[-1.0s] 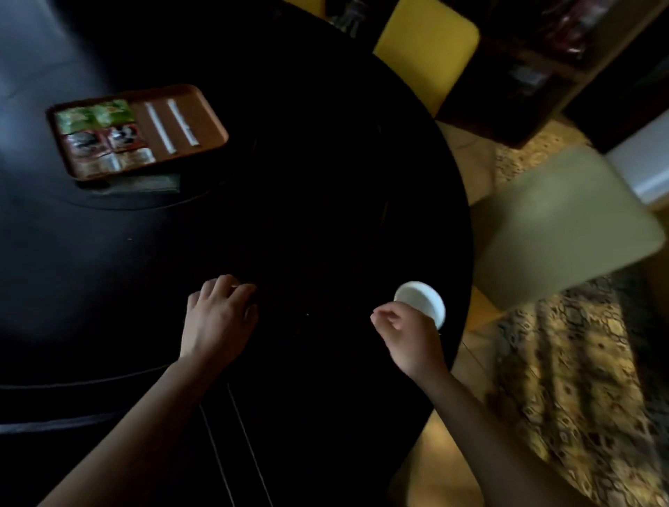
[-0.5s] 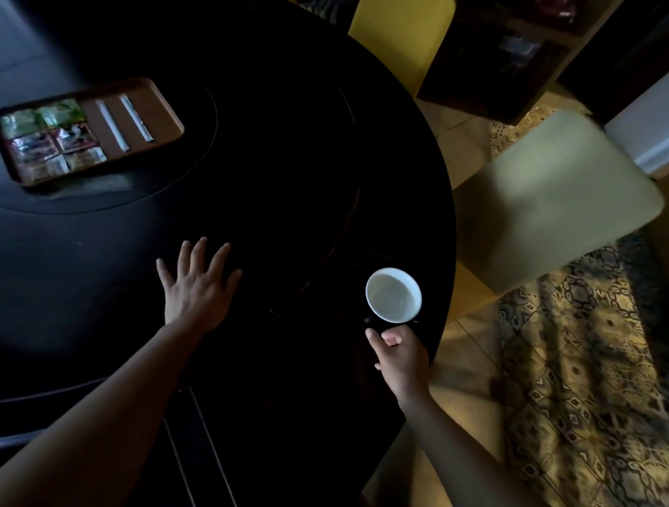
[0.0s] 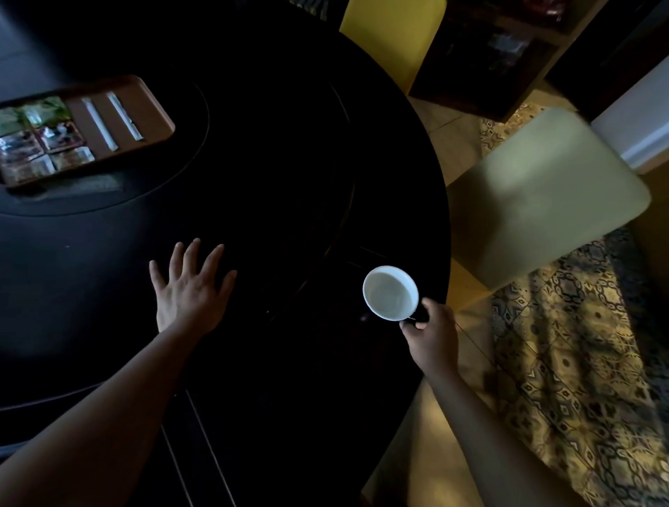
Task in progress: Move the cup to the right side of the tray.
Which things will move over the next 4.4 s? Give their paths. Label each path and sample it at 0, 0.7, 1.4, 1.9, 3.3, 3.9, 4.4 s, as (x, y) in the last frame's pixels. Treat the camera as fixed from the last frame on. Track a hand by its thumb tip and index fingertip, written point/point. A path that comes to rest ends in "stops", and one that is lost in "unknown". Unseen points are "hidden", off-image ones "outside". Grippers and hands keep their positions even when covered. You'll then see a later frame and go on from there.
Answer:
black cup with white interior: (390, 296) (371, 279) (280, 158) (214, 104) (179, 84) (173, 80) (174, 80)
left hand: (231, 272)/(216, 246) (231, 272)/(218, 245) (192, 219)/(165, 204) (191, 217)/(163, 203) (145, 190)/(118, 173) stops
right hand: (405, 325)/(420, 307) (387, 307)/(391, 306) (299, 172)/(301, 178) (228, 116)/(241, 130) (183, 97)/(196, 107) (174, 92)/(189, 104) (181, 94)/(196, 103)

